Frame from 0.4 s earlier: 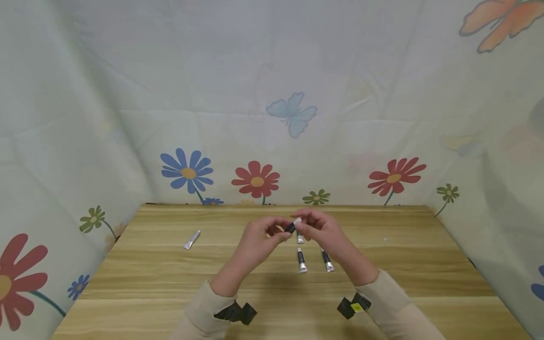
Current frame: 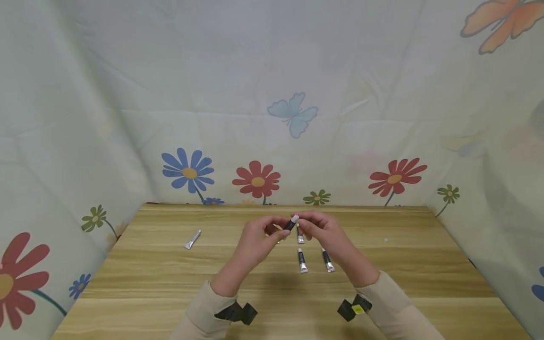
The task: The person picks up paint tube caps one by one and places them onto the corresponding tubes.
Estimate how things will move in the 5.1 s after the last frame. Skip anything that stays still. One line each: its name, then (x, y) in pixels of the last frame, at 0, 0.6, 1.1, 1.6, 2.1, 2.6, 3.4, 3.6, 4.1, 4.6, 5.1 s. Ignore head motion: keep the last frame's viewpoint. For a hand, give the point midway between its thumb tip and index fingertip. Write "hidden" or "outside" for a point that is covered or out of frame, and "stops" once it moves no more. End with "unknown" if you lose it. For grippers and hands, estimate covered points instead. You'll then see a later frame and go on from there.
dark paint tube: (289, 226) (291, 228) (292, 229) (286, 235) (274, 242) (273, 252) (276, 260) stops
small white tube cap: (296, 217) (298, 219) (298, 222) (288, 225) (274, 230) (275, 240) (277, 249) stops
left hand: (285, 227) (287, 229) (288, 230) (280, 236) (268, 242) (269, 250) (271, 260) (271, 259) (272, 259) (272, 259) (254, 251)
right hand: (291, 218) (290, 220) (290, 222) (298, 220) (328, 223) (355, 221) (380, 229) (383, 232) (383, 235) (379, 237) (378, 238)

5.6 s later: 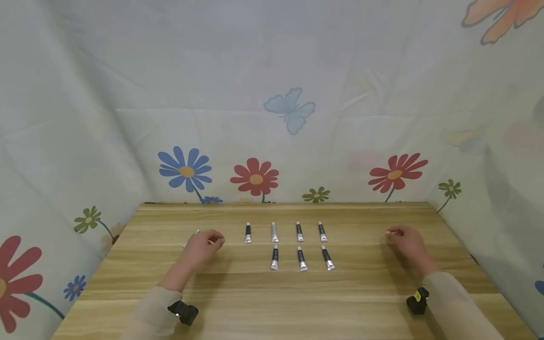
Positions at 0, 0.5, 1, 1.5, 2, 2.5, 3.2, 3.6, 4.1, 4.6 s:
pale silver paint tube: (192, 236) (193, 234) (193, 235) (193, 238) (197, 226) (226, 222) (278, 234) (288, 239) (292, 240) (292, 235)
small white tube cap: (388, 232) (392, 224) (384, 225) (373, 225) (354, 222) (330, 227) (308, 229) (298, 232) (302, 232) (301, 228)
left hand: (220, 238) (194, 230) (188, 234) (190, 238) (194, 227) (223, 223) (273, 235) (284, 239) stops
right hand: (380, 231) (383, 221) (375, 224) (363, 224) (345, 221) (322, 226) (300, 229) (291, 231) (294, 232) (288, 228)

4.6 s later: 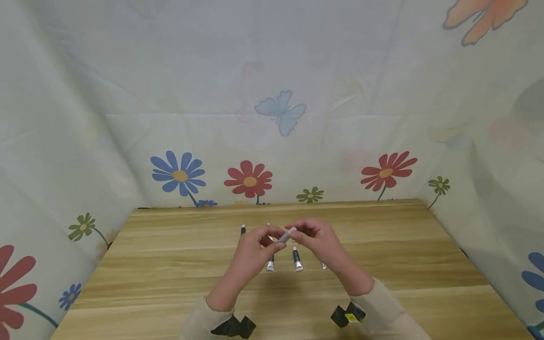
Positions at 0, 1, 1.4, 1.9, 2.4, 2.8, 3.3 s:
pale silver paint tube: (285, 237) (281, 233) (282, 238) (283, 238) (252, 237) (242, 255) hidden
small white tube cap: (293, 230) (287, 225) (289, 231) (289, 229) (255, 226) (242, 244) hidden
left hand: (280, 238) (276, 235) (278, 238) (279, 239) (248, 240) (237, 253) unknown
right hand: (281, 230) (283, 227) (282, 228) (282, 229) (306, 228) (329, 236) unknown

